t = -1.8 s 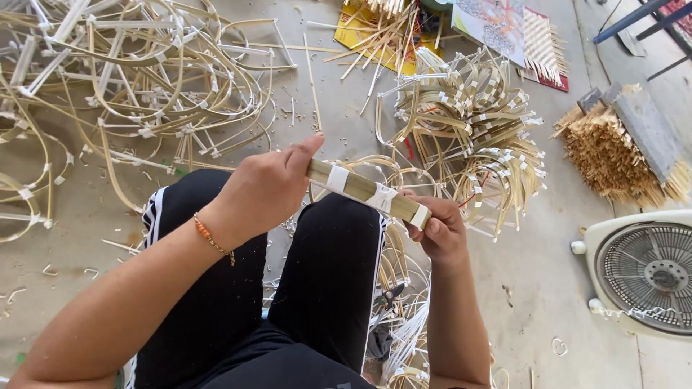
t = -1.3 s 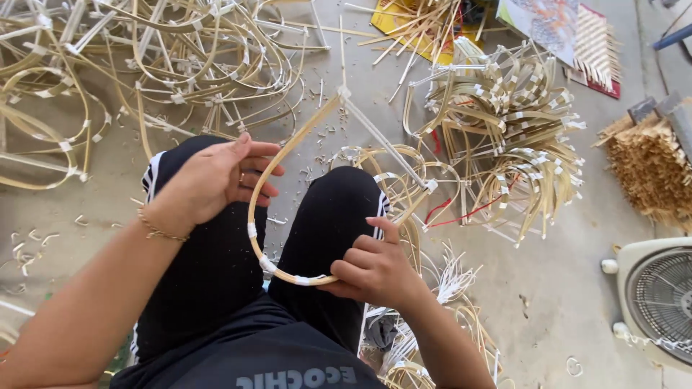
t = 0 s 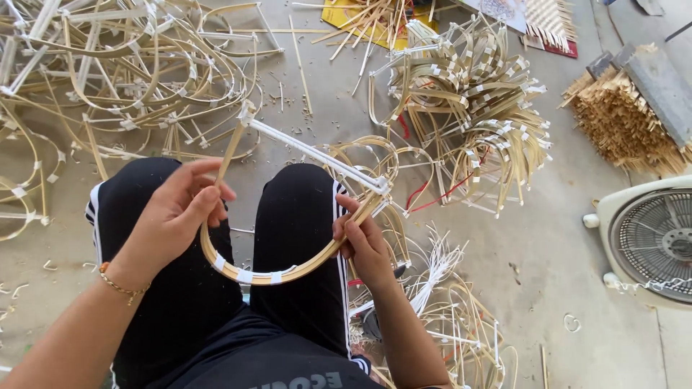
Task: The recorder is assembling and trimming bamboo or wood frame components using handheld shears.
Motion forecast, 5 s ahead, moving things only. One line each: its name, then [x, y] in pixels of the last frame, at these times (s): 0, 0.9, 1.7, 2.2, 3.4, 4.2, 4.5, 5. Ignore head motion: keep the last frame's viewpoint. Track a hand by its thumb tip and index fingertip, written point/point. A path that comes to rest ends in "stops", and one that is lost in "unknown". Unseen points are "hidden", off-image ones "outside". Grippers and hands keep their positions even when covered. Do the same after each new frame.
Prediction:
U-shaped bamboo frame with white crossbars: [287, 205] [158, 216] [191, 242] [140, 315] [183, 347] [254, 354] [252, 355] [244, 350]
pruning shears with red and grey handles: [381, 277] [381, 277] [380, 284] [340, 263] [322, 234] [328, 262] [336, 264] [314, 262]
left hand: [212, 190]/[229, 173] [194, 142]/[217, 148] [218, 220]/[230, 214] [243, 245]/[256, 226] [177, 256]/[202, 209] [245, 270]/[248, 268] [245, 271]/[241, 273] [236, 270]/[234, 272]
right hand: [350, 221]/[339, 199] [378, 282]/[385, 271] [361, 297]/[384, 297] [352, 270]/[355, 254] [289, 281]/[294, 252] [323, 296]/[334, 275] [323, 303]/[330, 282] [313, 313]/[316, 286]

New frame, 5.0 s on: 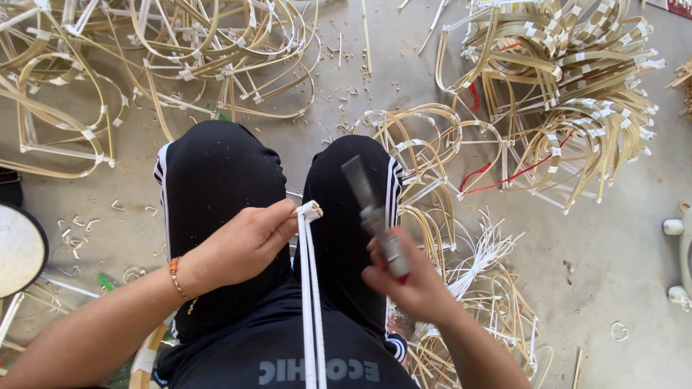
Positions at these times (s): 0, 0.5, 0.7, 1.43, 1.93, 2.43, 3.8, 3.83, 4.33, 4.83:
U-shaped bamboo frame with white crossbars: [301, 303] [287, 297] [285, 298] [269, 298] [251, 298] hidden hidden hidden hidden hidden
pruning shears with red and grey handles: [378, 227] [343, 245] [340, 244] [333, 233] [349, 217] [335, 293] stops
U-shaped bamboo frame with white crossbars: hidden hidden hidden hidden hidden hidden [328, 184] [329, 190] [329, 213] [371, 198]
left hand: [299, 222]/[296, 224] [294, 225]/[287, 240] [294, 226]/[287, 239] [293, 221]/[299, 230] [281, 204]/[292, 208] [205, 95]/[203, 78] [223, 144]/[245, 180] [225, 149]/[246, 185] [247, 176]/[259, 211] [291, 186]/[303, 176]
right hand: [368, 277]/[374, 250] [358, 282]/[359, 220] [358, 282]/[356, 218] [346, 264]/[351, 209] [363, 246]/[362, 220] [406, 236]/[400, 220] [436, 204]/[437, 172] [437, 205]/[423, 176] [429, 229]/[406, 247] [444, 284]/[410, 276]

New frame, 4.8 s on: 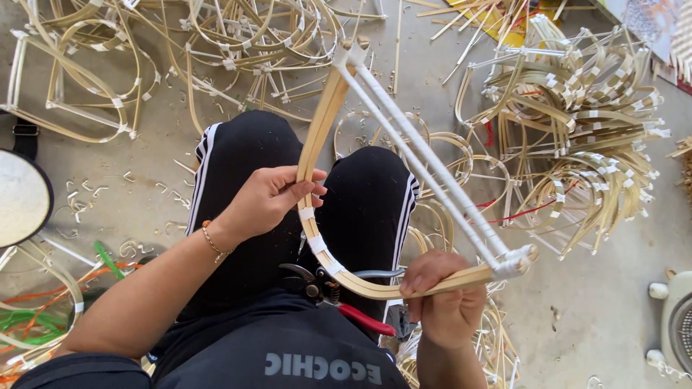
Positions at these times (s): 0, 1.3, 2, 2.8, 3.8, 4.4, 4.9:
U-shaped bamboo frame with white crossbars: [389, 205] [341, 238] hidden hidden hidden hidden hidden
U-shaped bamboo frame with white crossbars: hidden hidden [403, 259] [405, 264] [380, 146] [378, 169] [375, 167]
left hand: [311, 184]/[323, 178] [310, 224]/[318, 185] unknown
right hand: [454, 293]/[419, 283] [395, 243]/[385, 246] [394, 236]/[393, 237] [374, 235]/[380, 241] [414, 242]/[416, 205] [373, 274]/[389, 254] [374, 268]/[387, 253]

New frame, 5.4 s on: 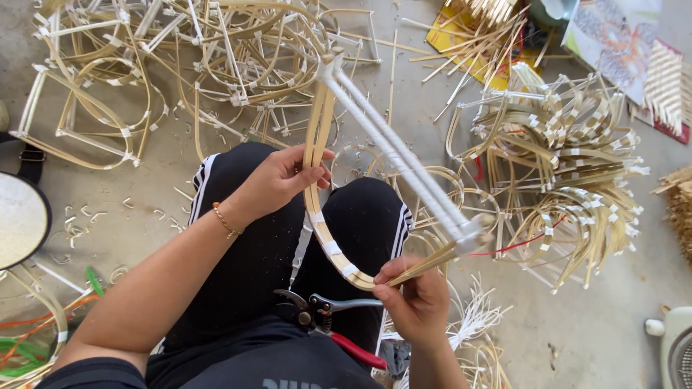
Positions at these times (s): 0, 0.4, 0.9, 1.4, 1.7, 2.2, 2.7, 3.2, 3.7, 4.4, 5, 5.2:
U-shaped bamboo frame with white crossbars: [373, 194] [386, 238] [432, 205] [470, 193] [405, 199] [306, 188] [312, 173] [351, 137] [371, 123] [359, 107] [367, 139] [381, 131]
dark grey cloth with red trim: [395, 356] [395, 356] [395, 356] [395, 356] [395, 356] [395, 356] [400, 331] [345, 205] [326, 165] [344, 128] [347, 145] [386, 83]
left hand: [320, 169]/[332, 157] [317, 186]/[329, 182] [316, 184]/[330, 177] [319, 174]/[335, 187] [321, 204]/[347, 209] [289, 196]/[316, 190] [323, 177]/[342, 168] [325, 180]/[341, 162] [323, 171]/[338, 150] [317, 155]/[334, 138] [313, 170]/[328, 145] [312, 170]/[331, 141]
right hand: [381, 286]/[393, 268] [404, 260]/[416, 239] [432, 241]/[441, 210] [438, 225]/[439, 197] [419, 204]/[416, 181] [417, 291]/[417, 293] [399, 333]/[405, 329] [348, 186]/[350, 176] [332, 138]/[339, 126] [347, 110]/[341, 112] [347, 118]/[349, 113] [384, 89]/[382, 93]

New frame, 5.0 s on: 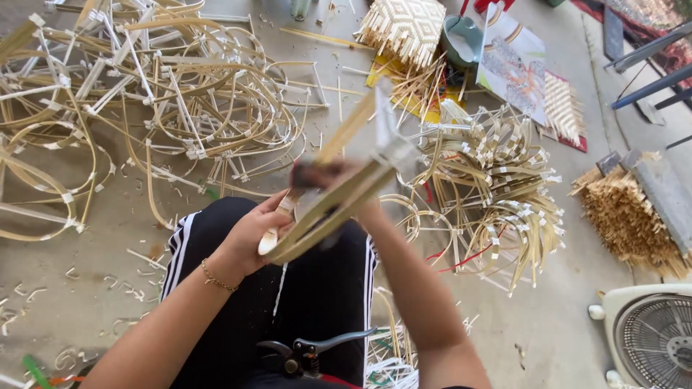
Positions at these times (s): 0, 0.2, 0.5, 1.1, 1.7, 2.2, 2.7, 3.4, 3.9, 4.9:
U-shaped bamboo frame with white crossbars: [337, 178] [349, 169] [319, 157] [325, 165] [308, 149] [330, 159] [317, 156] [291, 160] [338, 148] [363, 201]
dark grey cloth with red trim: [319, 186] [347, 128] [331, 213] [303, 202] [297, 214] [305, 169] [288, 202] [390, 104] [348, 206] [330, 192]
left hand: [291, 214]/[301, 187] [291, 214]/[303, 184] [285, 201]/[297, 180] [279, 208]/[289, 178] [277, 206]/[288, 191] [286, 208]/[299, 176] [281, 202]/[290, 192] [269, 202]/[281, 193] [258, 213]/[255, 191] [297, 235]/[309, 206]
right hand: [314, 161]/[315, 155] [344, 131]/[341, 135] [328, 180]/[319, 178] [292, 185]/[291, 167] [286, 190]/[288, 187] [297, 171]/[300, 160] [286, 189]/[290, 177] [390, 86]/[384, 110] [364, 183]/[344, 176] [329, 173]/[343, 176]

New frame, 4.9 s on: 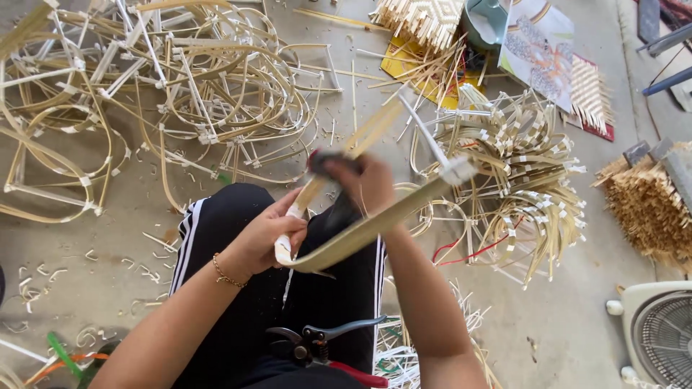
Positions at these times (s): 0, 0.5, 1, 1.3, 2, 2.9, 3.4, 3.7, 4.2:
pruning shears with red and grey handles: [322, 350] [322, 350] [322, 350] [322, 350] [322, 350] [322, 350] [354, 332] [383, 353] [388, 361]
U-shaped bamboo frame with white crossbars: [368, 192] [341, 173] [319, 167] [327, 160] [333, 185] [205, 258] [158, 279] [182, 271] [165, 279]
dark grey cloth with red trim: [335, 182] [371, 124] [359, 192] [368, 204] [367, 257] hidden hidden hidden hidden
left hand: [301, 224]/[313, 196] [300, 216]/[315, 191] [237, 139]/[274, 137] [285, 134]/[270, 80] [265, 118]/[279, 97] [212, 151]/[228, 163] [205, 201]/[232, 202] [232, 207]/[250, 215] [221, 220]/[238, 226]
right hand: [334, 163]/[348, 166] [366, 125]/[369, 128] [359, 173]/[357, 163] [369, 184]/[371, 177] [365, 249]/[380, 228] [385, 351]/[391, 319] [359, 373]/[379, 324] outside/[414, 350] [390, 382]/[419, 355]

